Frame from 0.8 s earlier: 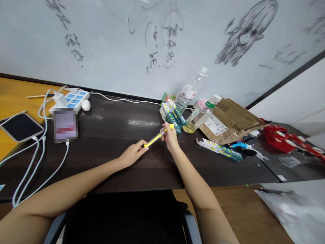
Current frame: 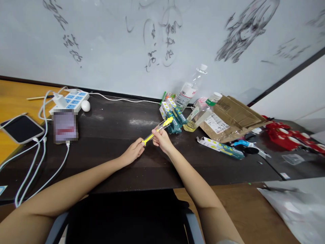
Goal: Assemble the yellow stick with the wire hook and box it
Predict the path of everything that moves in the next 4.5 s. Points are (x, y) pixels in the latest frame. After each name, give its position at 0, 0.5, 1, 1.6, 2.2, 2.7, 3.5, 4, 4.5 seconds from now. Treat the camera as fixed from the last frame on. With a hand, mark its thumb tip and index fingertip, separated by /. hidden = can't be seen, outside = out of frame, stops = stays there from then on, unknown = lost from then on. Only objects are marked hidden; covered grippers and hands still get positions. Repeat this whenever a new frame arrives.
yellow stick with wire hook: (157, 131) (156, 130) (158, 129) (163, 127) (161, 126) (167, 127) (168, 128) (158, 130) (148, 128)
left hand: (178, 139)/(177, 143) (179, 135)/(178, 145) (179, 138)/(180, 146) (181, 148)/(183, 132) (182, 146)/(182, 131) (182, 146)/(185, 134) (183, 148)/(183, 134) (182, 146)/(181, 132) (180, 141)/(179, 134)
right hand: (185, 127)/(189, 128) (180, 128)/(185, 131) (181, 130)/(186, 131) (188, 127)/(192, 127) (186, 127)/(190, 127) (197, 119)/(199, 124) (196, 120)/(198, 124) (186, 126)/(188, 128) (177, 134)/(179, 134)

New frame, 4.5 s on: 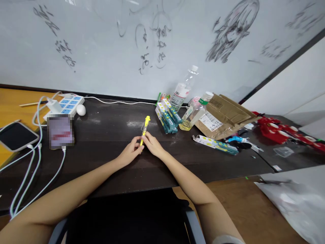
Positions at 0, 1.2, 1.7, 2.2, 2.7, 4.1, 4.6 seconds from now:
yellow stick with wire hook: (145, 131) (134, 137) (138, 140) (138, 137) (139, 137) (141, 131) (147, 143)
long white and teal box: (216, 145) (155, 146) (160, 147) (162, 145) (163, 148) (176, 147) (174, 148)
left hand: (177, 142)/(177, 136) (167, 134)/(172, 127) (170, 135)/(172, 134) (172, 137)/(174, 128) (176, 142)/(175, 137) (165, 130)/(167, 126) (169, 137)/(173, 133)
right hand: (174, 136)/(176, 135) (182, 140)/(179, 132) (181, 142)/(181, 130) (183, 141)/(181, 128) (179, 145)/(178, 130) (188, 137)/(190, 132) (186, 142)/(187, 136)

